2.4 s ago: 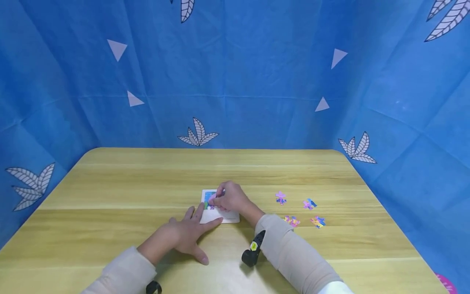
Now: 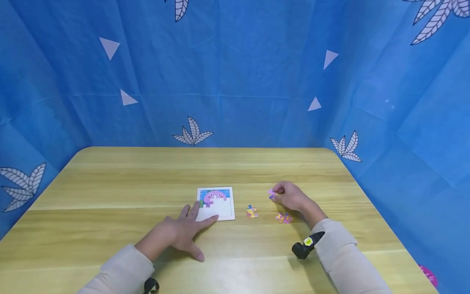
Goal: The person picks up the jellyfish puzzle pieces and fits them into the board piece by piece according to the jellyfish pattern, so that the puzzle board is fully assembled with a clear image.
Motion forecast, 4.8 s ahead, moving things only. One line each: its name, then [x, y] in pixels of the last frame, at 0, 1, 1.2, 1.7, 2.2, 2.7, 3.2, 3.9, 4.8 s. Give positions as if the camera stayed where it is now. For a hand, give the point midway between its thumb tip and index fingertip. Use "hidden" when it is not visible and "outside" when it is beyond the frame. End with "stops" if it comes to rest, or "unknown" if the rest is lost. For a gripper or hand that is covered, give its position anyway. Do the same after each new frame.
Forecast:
pink jellyfish body puzzle piece: [272, 194] [270, 187] [265, 186] [246, 189] [229, 194] [215, 199] [213, 203] stops
right hand: [273, 194] [270, 186] [265, 184] [249, 188] [233, 193] [220, 198] [218, 199] [219, 199] [223, 197]

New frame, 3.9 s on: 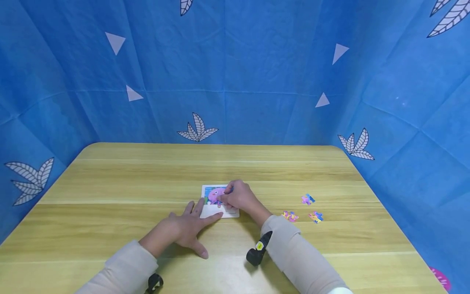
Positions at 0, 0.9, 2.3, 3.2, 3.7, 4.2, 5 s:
pink and blue puzzle piece: [308, 199] [308, 199] hidden [308, 198] [307, 198] [307, 195] [283, 192]
right hand: [224, 197] [227, 194] [284, 189] [305, 196] [306, 198] [306, 190] [285, 189]

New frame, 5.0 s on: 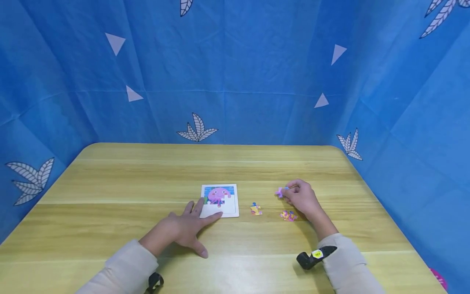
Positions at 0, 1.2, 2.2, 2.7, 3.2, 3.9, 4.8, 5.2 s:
pink and blue puzzle piece: [283, 192] [236, 196] [230, 199] stops
yellow corner puzzle piece: [256, 209] [256, 209] [256, 209] [256, 209] [256, 209] [256, 207] [250, 199] [234, 199]
right hand: [285, 189] [238, 194] [232, 196] [233, 197] [240, 197] [254, 207] [248, 195] [235, 192]

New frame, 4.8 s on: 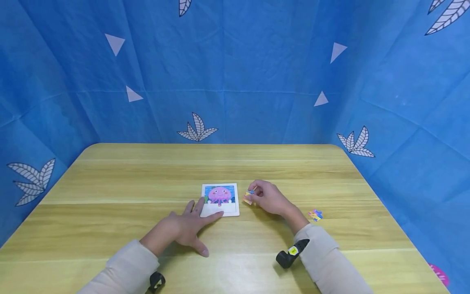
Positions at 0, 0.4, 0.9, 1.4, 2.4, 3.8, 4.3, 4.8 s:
yellow corner puzzle piece: [250, 198] [234, 198] [216, 205] [210, 208] stops
right hand: [248, 194] [236, 192] [218, 197] [212, 203] [211, 202] [215, 204] [234, 196] [260, 198]

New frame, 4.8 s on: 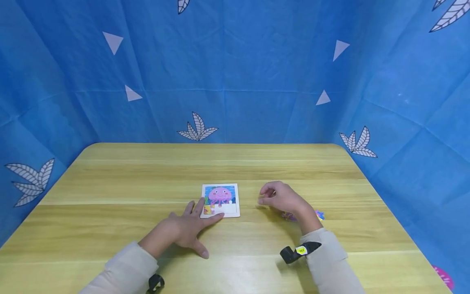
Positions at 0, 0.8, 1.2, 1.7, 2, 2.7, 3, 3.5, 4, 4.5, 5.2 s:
pink and yellow puzzle piece: [289, 216] [287, 214] [287, 213] [286, 211] [281, 208] [256, 203] [247, 204] [230, 206] [219, 208] stops
right hand: [261, 198] [287, 213] [286, 212] [287, 211] [280, 209] [257, 202] [249, 200] [233, 201] [224, 205] stops

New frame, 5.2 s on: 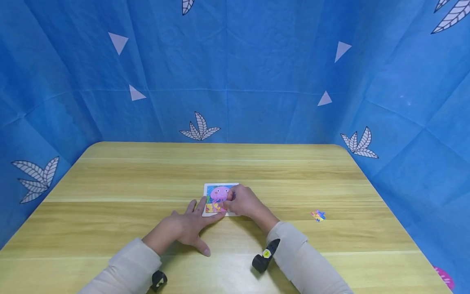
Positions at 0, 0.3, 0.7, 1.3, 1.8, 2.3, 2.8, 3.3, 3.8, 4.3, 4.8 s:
right hand: [227, 204] [227, 204] [227, 204] [235, 202] [251, 201] [265, 196] [285, 193] [307, 200] [316, 211] [315, 213] [312, 209]

